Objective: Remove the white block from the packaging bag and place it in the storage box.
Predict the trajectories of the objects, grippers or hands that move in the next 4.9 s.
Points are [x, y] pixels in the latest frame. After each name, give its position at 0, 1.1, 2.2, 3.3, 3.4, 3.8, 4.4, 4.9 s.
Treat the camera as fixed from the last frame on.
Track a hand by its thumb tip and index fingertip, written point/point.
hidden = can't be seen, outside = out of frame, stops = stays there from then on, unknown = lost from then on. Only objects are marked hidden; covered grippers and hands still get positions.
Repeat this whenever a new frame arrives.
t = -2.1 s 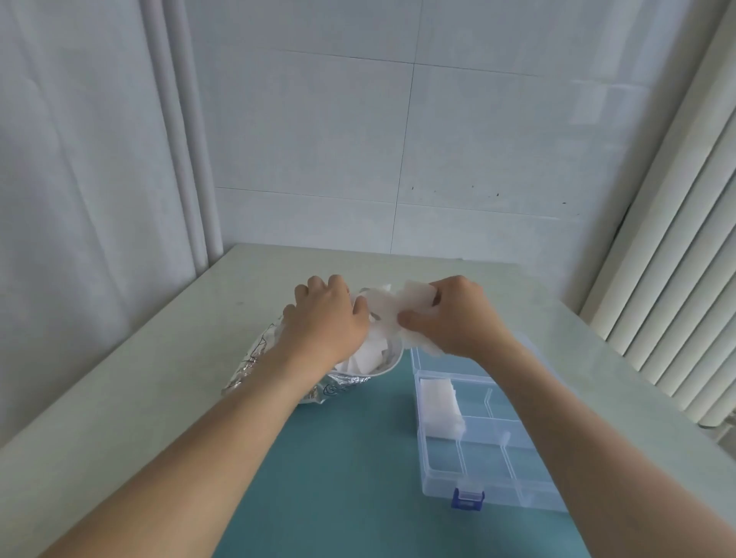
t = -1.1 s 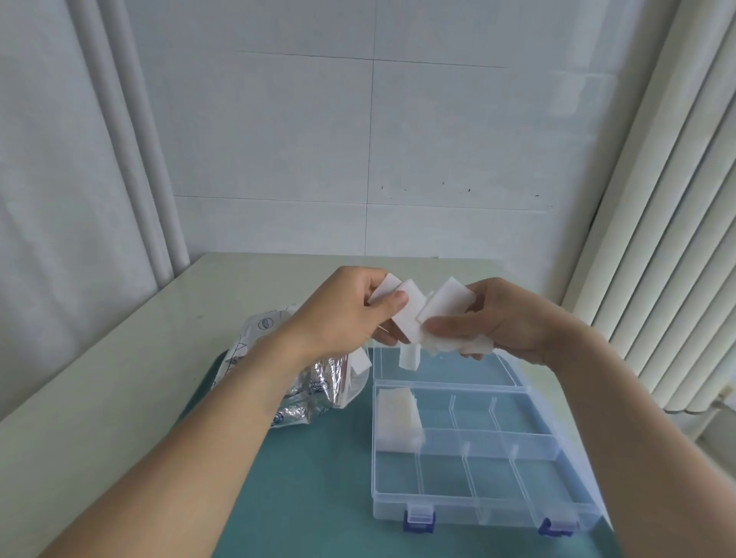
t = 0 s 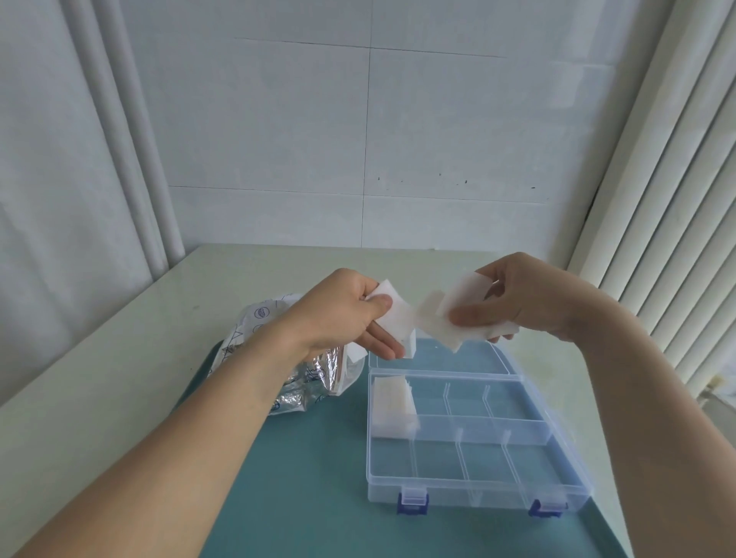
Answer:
stack of white pads: [428, 318] [428, 359] [420, 358] [403, 308] [404, 307] [398, 283] [395, 299] [391, 308]
left hand: [386, 301]/[392, 320] [407, 345]/[411, 369] [420, 345]/[415, 371] [407, 301]/[408, 322] [402, 297]/[403, 316] [424, 288]/[431, 288] [434, 316]/[444, 337] [434, 311]/[439, 309]
right hand: [452, 317]/[456, 316] [427, 378]/[423, 335] [412, 378]/[408, 308] [404, 315]/[406, 274] [410, 360]/[387, 263] [372, 338]/[384, 258] [379, 345]/[383, 270] [380, 348]/[373, 270]

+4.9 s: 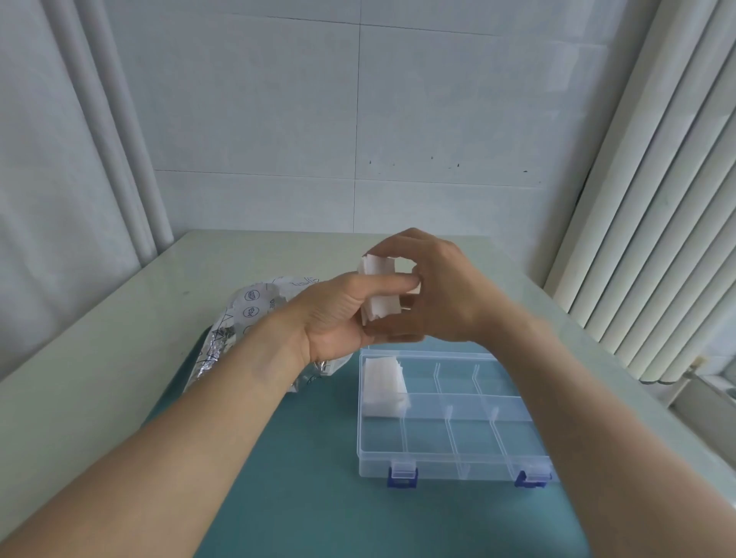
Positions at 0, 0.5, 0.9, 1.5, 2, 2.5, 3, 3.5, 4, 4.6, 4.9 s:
stack of white pads: [381, 288] [380, 307] [396, 283] [386, 370] [384, 368] [385, 378] [386, 379] [387, 384] [382, 376] stops
single white pad: [394, 328] [394, 328] [394, 328] [394, 328] [394, 328] [394, 328] [394, 328] [394, 328] [394, 328] [323, 313] hidden
left hand: [423, 290]/[428, 289] [402, 356]/[440, 314] [415, 359]/[411, 363] [354, 363]/[357, 366] [350, 374]/[352, 375] [352, 383]/[351, 382] [353, 380]/[353, 378] [351, 376]/[349, 385] [355, 245]/[317, 245] [283, 284]/[292, 293] [283, 282]/[299, 292]
right hand: [371, 328]/[363, 251] [399, 321]/[384, 299] [400, 283]/[393, 280] [381, 373]/[386, 349] [379, 375]/[383, 363] [376, 384]/[392, 371] [388, 389]/[378, 362] [375, 392]/[363, 370] [389, 309]/[406, 321] [317, 312]/[321, 307] [318, 334]/[316, 312]

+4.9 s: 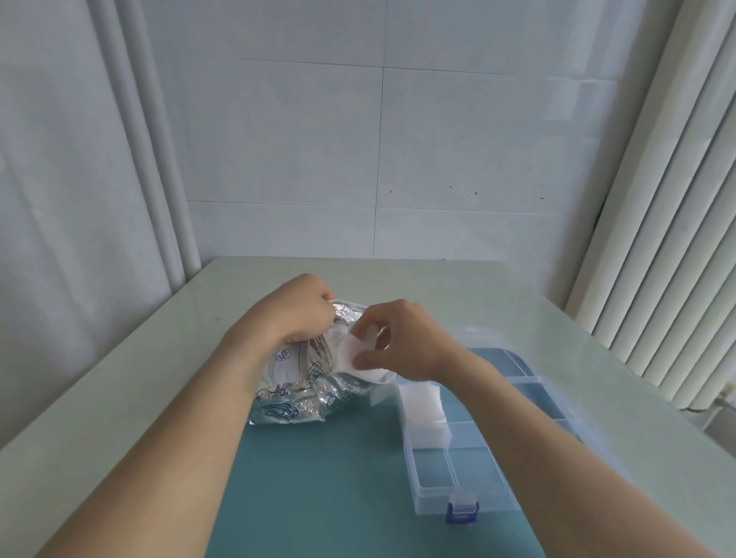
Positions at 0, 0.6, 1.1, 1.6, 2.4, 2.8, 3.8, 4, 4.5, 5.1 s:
silver foil packaging bag: [313, 368] [333, 380] stops
stack of white pads: [359, 354] [419, 287] [399, 277] [397, 279] [401, 302] [400, 312] [402, 291] [403, 311] [407, 315] [394, 279]
left hand: [322, 311]/[336, 320] [385, 272]/[370, 272] [389, 285]/[402, 262] [394, 284]/[408, 269] [390, 301]/[401, 296] [389, 289]/[415, 310] [398, 273]/[425, 286] [421, 289]/[441, 318] [452, 298]/[459, 323] [430, 305]/[441, 320]
right hand: [356, 362]/[354, 340] [422, 286]/[423, 282] [417, 256]/[411, 267] [412, 264]/[423, 272] [429, 303]/[432, 296] [401, 312]/[412, 290] [402, 294]/[420, 271] [414, 315]/[423, 298] [429, 310]/[392, 256] [377, 342]/[376, 243]

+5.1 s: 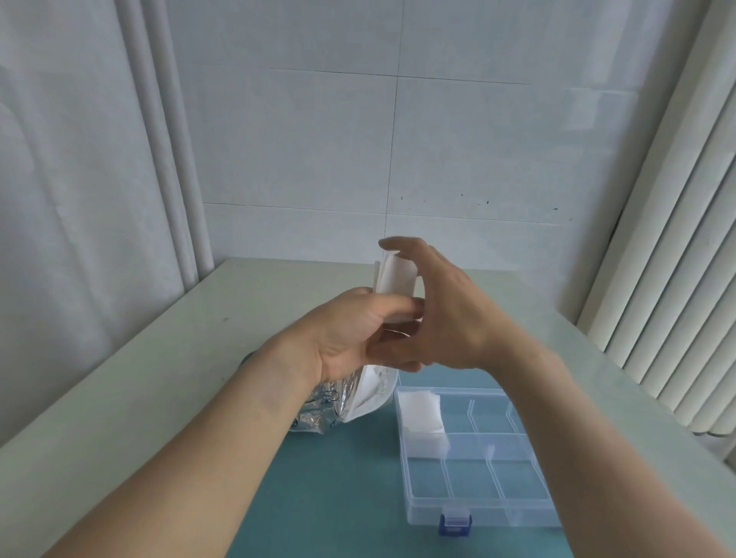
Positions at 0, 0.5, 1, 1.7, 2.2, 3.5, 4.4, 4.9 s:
silver foil packaging bag: [330, 388] [330, 388] [330, 388] [330, 388] [330, 388] [330, 388] [330, 388] [296, 378]
stack of white pads: [396, 285] [365, 291] [392, 318] [424, 407] [422, 418] [459, 435] [462, 429] [449, 436]
left hand: [430, 313]/[441, 328] [395, 283]/[387, 296] [433, 339]/[445, 346] [364, 392]/[372, 406] [381, 405]/[384, 398] [358, 401]/[366, 412] [394, 315]/[384, 313] [313, 322]/[318, 300]
right hand: [376, 348]/[379, 249] [417, 366]/[420, 348] [409, 310]/[400, 339] [419, 393]/[432, 383] [410, 401]/[435, 387] [456, 416]/[489, 409] [471, 416]/[475, 411] [460, 390]/[475, 393]

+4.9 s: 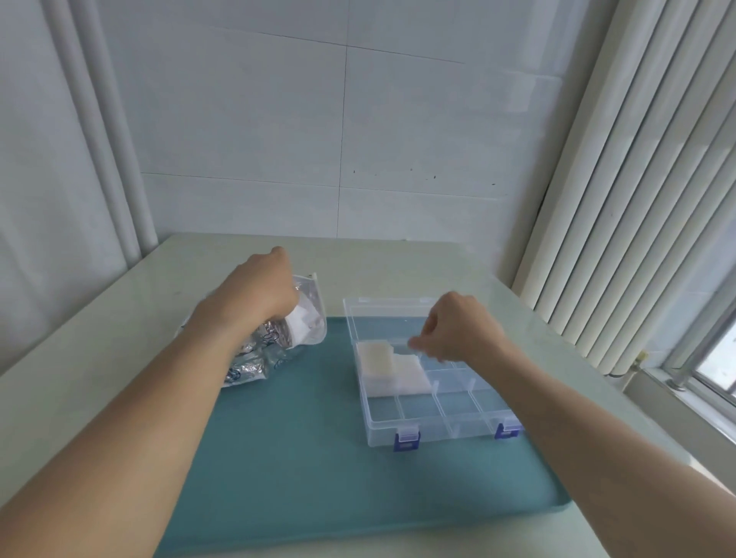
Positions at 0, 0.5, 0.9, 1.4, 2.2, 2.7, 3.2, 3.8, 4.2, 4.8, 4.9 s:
silver foil packaging bag: [262, 336] [268, 342] [258, 341] [265, 341] [258, 337] [268, 347] [271, 337] [294, 325] stops
stack of white pads: hidden hidden [308, 326] [318, 321] [315, 310] [325, 309] [337, 309] [364, 252] [346, 250] stops
left hand: [275, 286]/[278, 266] [281, 274]/[292, 258] [279, 276]/[289, 270] [304, 289]/[315, 271] [289, 284]/[308, 267] [316, 311]/[322, 281] [297, 298]/[313, 280] [360, 248]/[356, 250] [335, 256]/[339, 246] [338, 238]/[351, 244] [340, 249]/[351, 247]
right hand: [411, 341]/[424, 342] [288, 309]/[312, 294] [290, 307]/[312, 320] [307, 296]/[316, 297] [311, 306]/[320, 307] [316, 298]/[331, 306] [337, 299]/[335, 301] [367, 241]/[363, 241] [358, 244]/[372, 254] stops

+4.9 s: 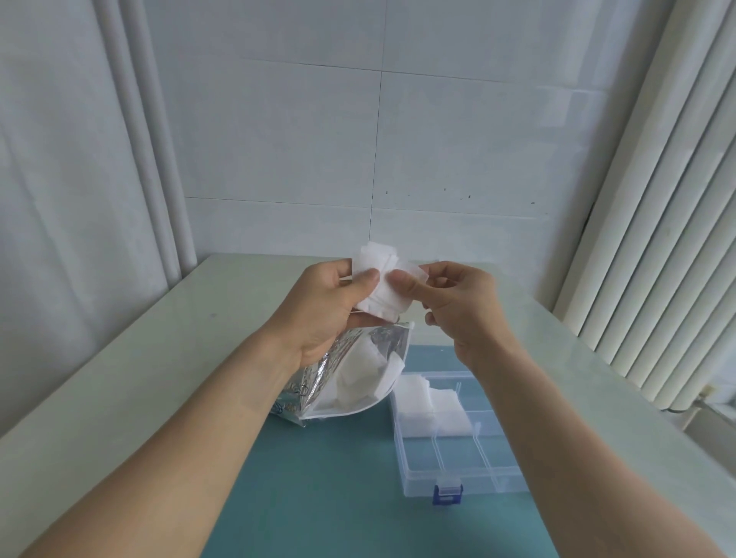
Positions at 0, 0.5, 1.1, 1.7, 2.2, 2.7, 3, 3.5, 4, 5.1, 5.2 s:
stack of white pads: [386, 281] [387, 275] [396, 319] [387, 270] [385, 274] [382, 295] [388, 293] [384, 297] [391, 296] [379, 299] [379, 298]
left hand: [376, 280]/[387, 276] [364, 300]/[375, 283] [387, 332]/[392, 336] [379, 269]/[380, 277] [380, 287]/[387, 285] [388, 296]/[395, 306] [367, 280]/[387, 306] [376, 271]/[410, 300] [401, 290]/[419, 307] [414, 308]/[428, 301] [415, 304]/[429, 300]
right hand: [392, 273]/[410, 282] [414, 264]/[433, 270] [384, 302]/[399, 296] [405, 265]/[399, 265] [401, 269]/[419, 287] [397, 297]/[394, 303] [398, 292]/[415, 289] [389, 286]/[405, 271] [364, 340]/[375, 252] [368, 348]/[369, 282] [369, 340]/[365, 260]

